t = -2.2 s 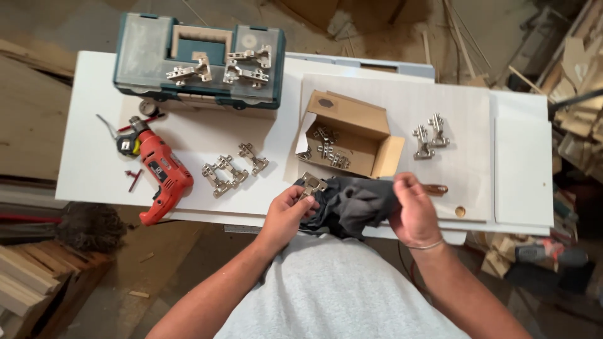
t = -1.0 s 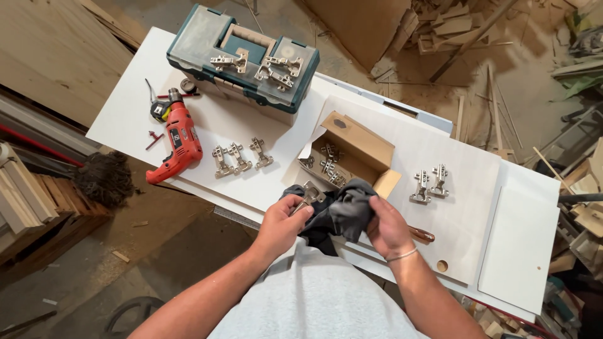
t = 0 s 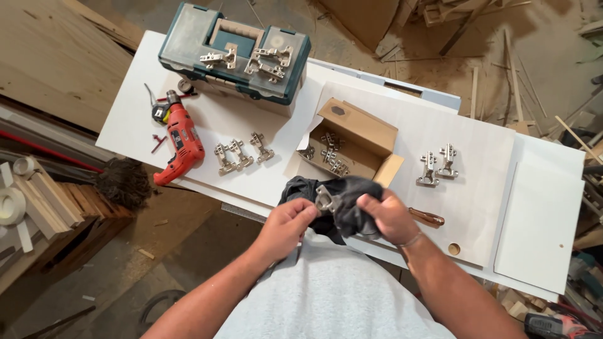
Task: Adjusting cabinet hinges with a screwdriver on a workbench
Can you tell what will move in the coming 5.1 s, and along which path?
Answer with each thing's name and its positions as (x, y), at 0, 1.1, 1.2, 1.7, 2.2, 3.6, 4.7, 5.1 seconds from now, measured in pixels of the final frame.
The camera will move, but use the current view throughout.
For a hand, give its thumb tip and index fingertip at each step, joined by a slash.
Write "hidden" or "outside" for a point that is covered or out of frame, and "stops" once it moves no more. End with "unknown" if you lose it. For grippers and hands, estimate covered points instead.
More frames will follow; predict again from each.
dark gray cloth: (343, 205) (323, 199) (322, 199) (330, 200) (324, 200) (319, 195) (327, 198) (319, 196)
metal cabinet hinge: (323, 200) (332, 199) (335, 200) (338, 213) (342, 170) hidden hidden (339, 181)
left hand: (312, 210)/(318, 214) (323, 206)/(330, 217) (327, 209)/(334, 215) (326, 204)/(333, 219) (359, 242)/(336, 225) (336, 198)/(345, 202) (332, 202)/(336, 206) (292, 192)/(300, 204)
right hand: (354, 193)/(346, 197) (336, 219)/(356, 230) (339, 223)/(352, 231) (357, 211)/(347, 197) (372, 175)/(358, 181) (347, 207)/(344, 206) (352, 216)/(351, 208) (362, 195)/(356, 200)

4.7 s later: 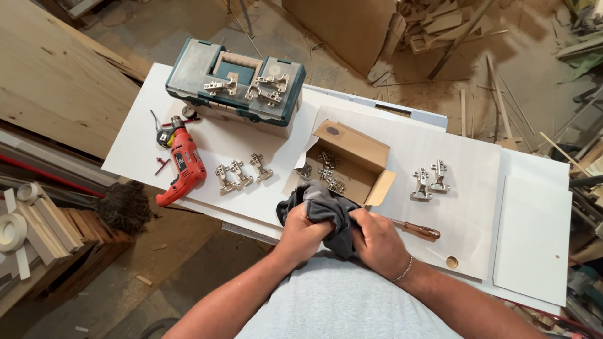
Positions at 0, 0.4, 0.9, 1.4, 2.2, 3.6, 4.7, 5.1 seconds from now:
dark gray cloth: (326, 211) (318, 209) (309, 203) (298, 208) (302, 213) (305, 212) (302, 211) (305, 219)
metal cabinet hinge: hidden (337, 194) (317, 189) (312, 195) (317, 206) (340, 210) (326, 208) (321, 207)
left hand: (330, 215)/(334, 218) (292, 206)/(300, 216) (316, 205)/(314, 216) (297, 227)/(286, 227) (300, 229)/(292, 232) (310, 235)/(313, 233) (307, 205)/(315, 212) (286, 205)/(291, 198)
right hand: (350, 228)/(348, 220) (359, 208)/(353, 212) (324, 207)/(329, 206) (323, 212)/(326, 220) (341, 218)/(338, 214) (339, 226)/(330, 224) (297, 228)/(296, 231) (317, 217)/(312, 217)

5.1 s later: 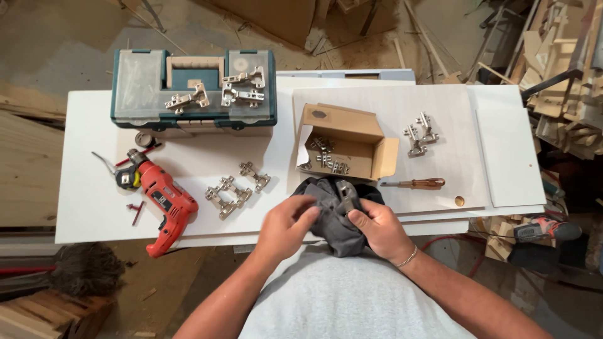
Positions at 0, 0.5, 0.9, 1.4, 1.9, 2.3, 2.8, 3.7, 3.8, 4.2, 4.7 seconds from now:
dark gray cloth: (335, 215) (336, 211) (343, 200) (346, 195) (339, 202) (339, 200) (332, 203) (330, 198) (329, 199) (336, 198) (336, 198)
metal cabinet hinge: (348, 198) (299, 193) (310, 188) (317, 191) (296, 194) (307, 205) (310, 211) (290, 207) (290, 203) (296, 206) (299, 206)
left hand: (317, 209)/(314, 199) (290, 184)/(300, 179) (305, 184)/(315, 184) (318, 189)/(323, 193) (284, 184)/(298, 186) (278, 185)/(319, 193) (293, 189)/(324, 210) (285, 195)/(296, 199) (283, 190)/(293, 188) (293, 195)/(302, 195) (297, 192)/(305, 201)
right hand: (349, 209)/(341, 211) (359, 198)/(353, 200) (327, 220)/(342, 226) (331, 219)/(332, 219) (322, 224)/(328, 221) (326, 215)/(335, 214) (343, 214)/(349, 226) (332, 235)/(324, 213) (332, 228)/(324, 212) (347, 167)/(346, 160) (348, 170)/(349, 165)

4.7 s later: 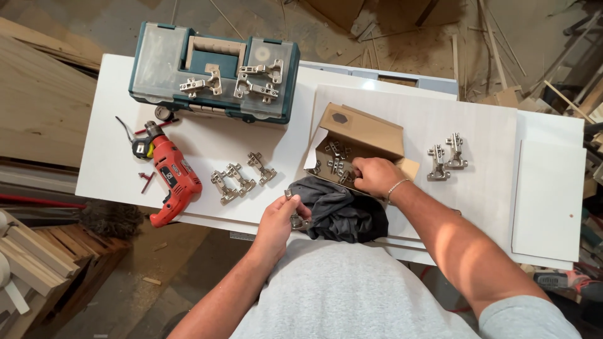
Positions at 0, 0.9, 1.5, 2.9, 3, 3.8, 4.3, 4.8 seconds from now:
dark gray cloth: (341, 210) (341, 210) (323, 208) (336, 213) (336, 214) (330, 217) (327, 226) (345, 229)
metal cabinet hinge: (295, 212) (311, 199) (283, 208) (306, 230) (307, 229) (310, 246) (322, 245) (334, 244)
metal hinge mounting plate: (347, 175) (333, 189) (297, 200) (316, 235) (321, 235) (335, 221) (333, 229) hidden
left hand: (296, 197)/(303, 208) (329, 198)/(328, 199) (297, 204)/(298, 208) (319, 234)/(316, 242) (319, 234)/(317, 242) (334, 270)/(318, 238) (308, 246)/(315, 239) (345, 236)/(347, 246)
right hand: (357, 181)/(360, 175) (345, 199)/(348, 194) (323, 230)/(329, 211) (331, 227)/(327, 217) (327, 226)/(323, 217) (352, 228)/(347, 217) (358, 235)/(350, 226) (370, 232)/(359, 229)

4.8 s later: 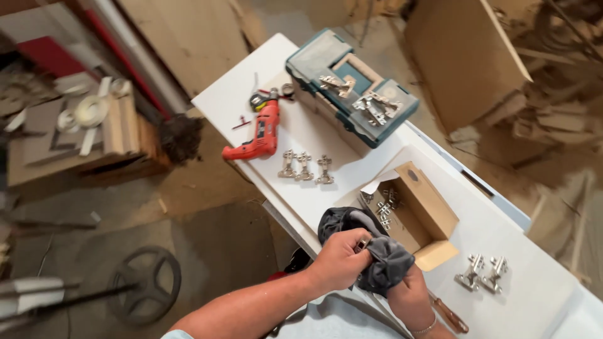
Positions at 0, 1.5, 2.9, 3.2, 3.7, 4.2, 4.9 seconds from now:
dark gray cloth: (369, 250) (388, 264) (408, 270) (401, 267) (377, 246) (354, 220) (372, 195)
metal cabinet hinge: (361, 247) (382, 267) (380, 267) (360, 252) (332, 232) (310, 216) (340, 227)
metal hinge mounting plate: hidden hidden (397, 255) (384, 248) (365, 237) (339, 202) (382, 222)
left hand: (373, 247)/(370, 255) (394, 262)/(381, 283) (398, 265)/(403, 256) (398, 260)/(404, 256) (364, 240)/(363, 236) (340, 191)/(336, 199) (359, 207)/(369, 219)
right hand: (387, 269)/(379, 259) (406, 259)/(395, 253) (405, 264)/(395, 254) (400, 268)/(393, 261) (376, 252)/(379, 252) (355, 239)/(363, 244) (387, 225)/(386, 224)

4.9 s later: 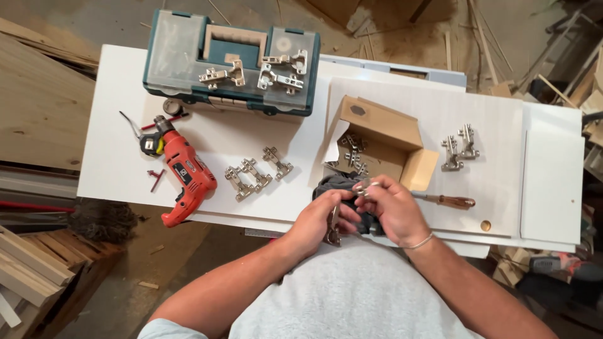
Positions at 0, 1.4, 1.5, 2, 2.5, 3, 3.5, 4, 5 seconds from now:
metal cabinet hinge: (334, 224) (354, 221) (353, 221) (351, 223) (350, 236) (360, 229) (353, 206) (363, 219) (342, 206)
metal hinge mounting plate: (365, 189) (377, 213) (375, 215) (369, 220) (371, 239) (383, 230) (371, 205) (378, 214) (353, 191)
left hand: (337, 196)/(351, 195) (354, 234)/(350, 222) (352, 233)/(349, 221) (353, 233)/(346, 223) (357, 251)/(354, 235) (361, 231)/(363, 231) (357, 205)/(356, 212) (368, 233)/(369, 203) (340, 198)/(347, 198)
right hand: (370, 188)/(369, 189) (382, 197)/(362, 208) (382, 198)/(359, 210) (380, 209)/(355, 207) (382, 240)/(368, 229) (397, 224)/(368, 218) (390, 196)/(371, 190) (386, 217)/(375, 206) (449, 211)/(454, 199)

